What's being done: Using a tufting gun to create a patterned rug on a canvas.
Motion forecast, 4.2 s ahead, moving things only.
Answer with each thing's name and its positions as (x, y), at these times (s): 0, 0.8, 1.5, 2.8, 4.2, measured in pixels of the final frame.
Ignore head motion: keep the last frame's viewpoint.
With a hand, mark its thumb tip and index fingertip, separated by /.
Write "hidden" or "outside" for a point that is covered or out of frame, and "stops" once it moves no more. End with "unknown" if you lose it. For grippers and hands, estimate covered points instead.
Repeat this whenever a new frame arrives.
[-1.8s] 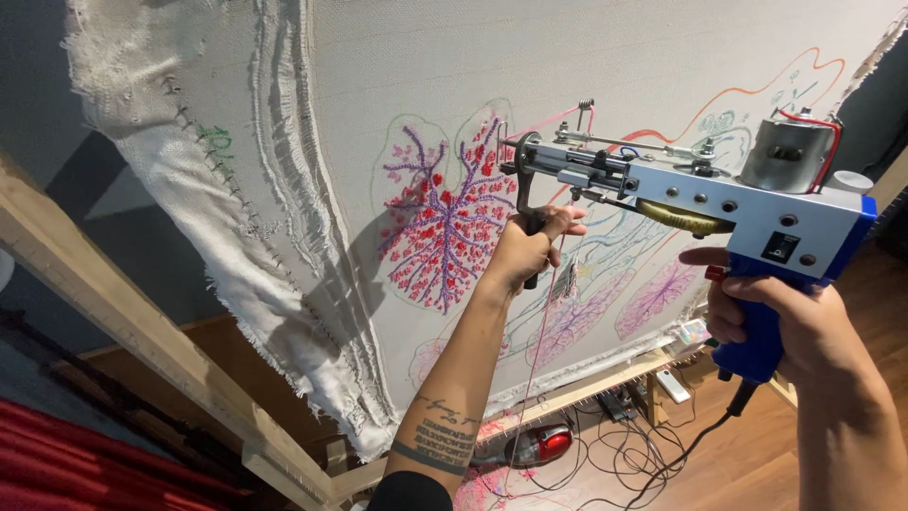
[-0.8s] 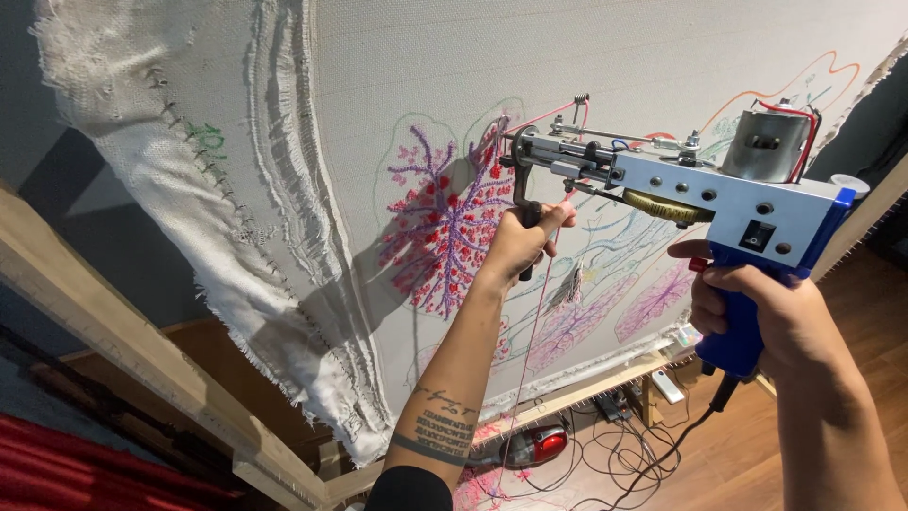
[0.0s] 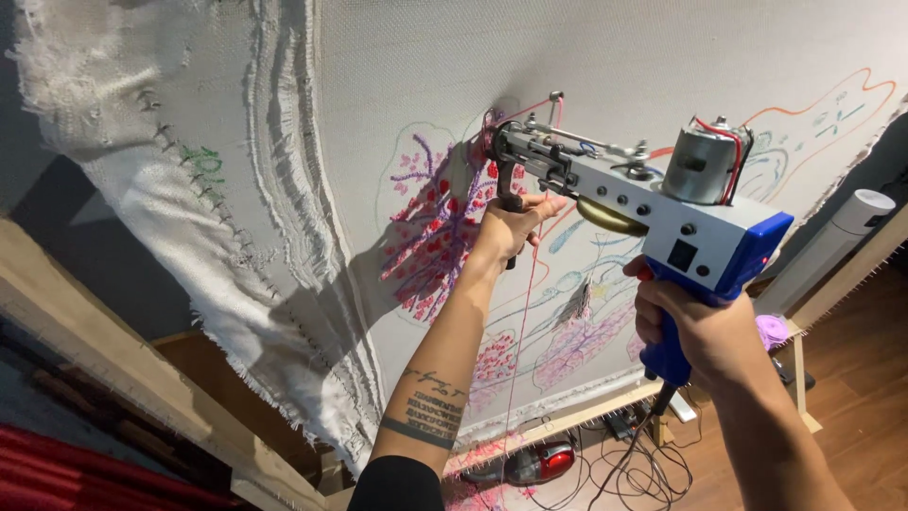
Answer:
blue and silver tufting gun: (655, 217) (689, 219) (732, 230) (713, 233) (700, 227)
pink yarn strand: (529, 291) (531, 306) (548, 323) (544, 327) (542, 316)
left hand: (562, 204)/(554, 205) (558, 217)/(557, 219) (578, 242)/(580, 245) (576, 241)/(579, 239) (569, 227)/(574, 226)
right hand: (645, 295)/(638, 273) (691, 297)/(669, 266) (747, 321)/(707, 283) (732, 318)/(701, 296) (704, 312)/(676, 282)

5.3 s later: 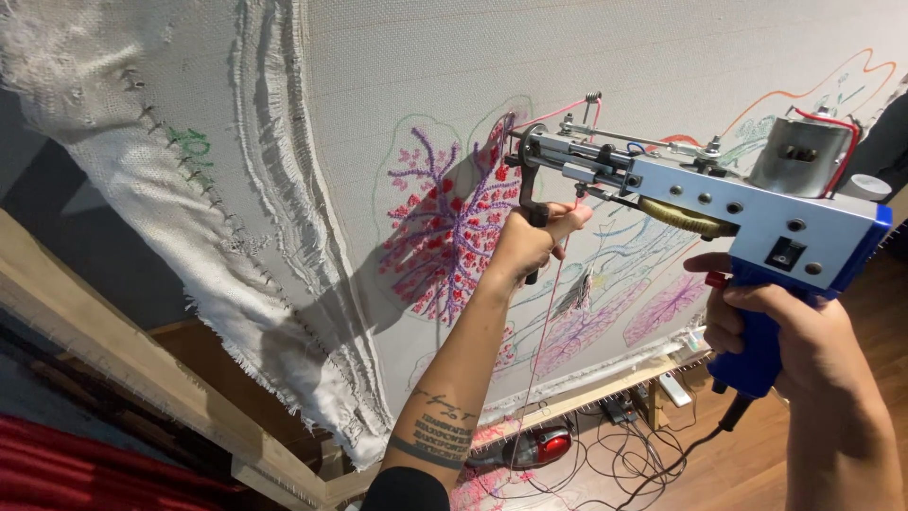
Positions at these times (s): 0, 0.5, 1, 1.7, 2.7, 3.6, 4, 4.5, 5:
blue and silver tufting gun: (729, 210) (641, 224) (657, 210) (720, 232) (771, 280) (717, 334) (703, 362) (715, 375) (712, 362)
pink yarn strand: (550, 301) (527, 281) (532, 273) (545, 315) (613, 331) (575, 375) (550, 405) (563, 416) (557, 413)
left hand: (587, 215)/(581, 218) (555, 202)/(551, 196) (557, 195)/(555, 194) (577, 228)/(580, 223) (541, 215)/(536, 222) (524, 293)/(524, 271) (567, 346)/(564, 347) (580, 372)/(582, 366) (575, 371)/(575, 367)
right hand: (737, 296)/(699, 266) (643, 306)/(631, 266) (645, 282)/(634, 264) (726, 321)/(700, 278) (782, 376)/(748, 321) (750, 418)/(715, 343) (738, 438)/(686, 401) (757, 448)/(705, 400) (759, 444)/(710, 382)

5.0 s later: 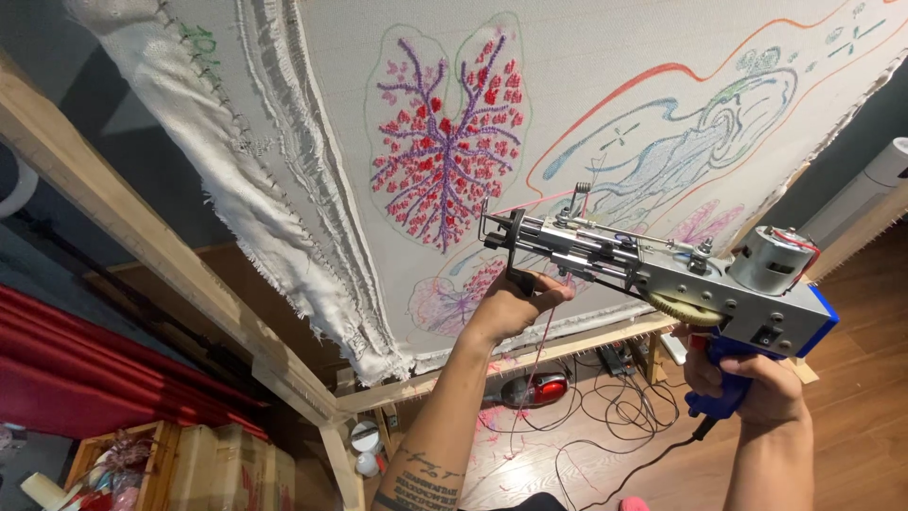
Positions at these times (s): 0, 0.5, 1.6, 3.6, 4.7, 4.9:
blue and silver tufting gun: (704, 292) (711, 297) (678, 267) (437, 242) (691, 249) (727, 215)
pink yarn strand: (545, 335) (546, 339) (540, 326) hidden (537, 313) (533, 297)
left hand: (567, 296)/(568, 294) (570, 300)/(562, 304) (552, 257)/(561, 257) (386, 246)/(387, 250) (554, 239)/(556, 238) (575, 216)/(574, 213)
right hand: (737, 370)/(698, 313) (743, 374)/(710, 313) (739, 337)/(680, 307) unknown

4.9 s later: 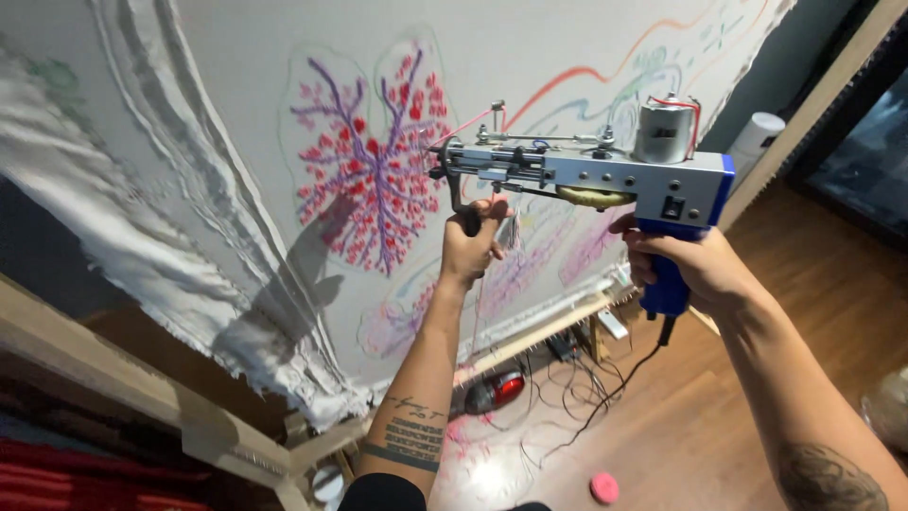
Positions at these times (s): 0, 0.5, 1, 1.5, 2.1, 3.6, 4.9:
blue and silver tufting gun: (624, 180) (631, 135) (614, 125) (572, 120) (554, 129) (632, 130) (571, 119)
pink yarn strand: (480, 291) (491, 254) (481, 249) (469, 231) (464, 214) (480, 241) (467, 227)
left hand: (501, 208)/(500, 206) (502, 161)/(496, 157) (492, 153)/(484, 148) (469, 133)/(469, 133) (461, 128)/(463, 123) (497, 180)/(495, 183) (485, 142)/(481, 143)
right hand: (631, 242)/(624, 234) (628, 207)/(625, 190) (613, 197)/(609, 183) (571, 193)/(569, 177) (556, 193)/(557, 188) (633, 216)/(620, 185) (569, 198)/(567, 176)

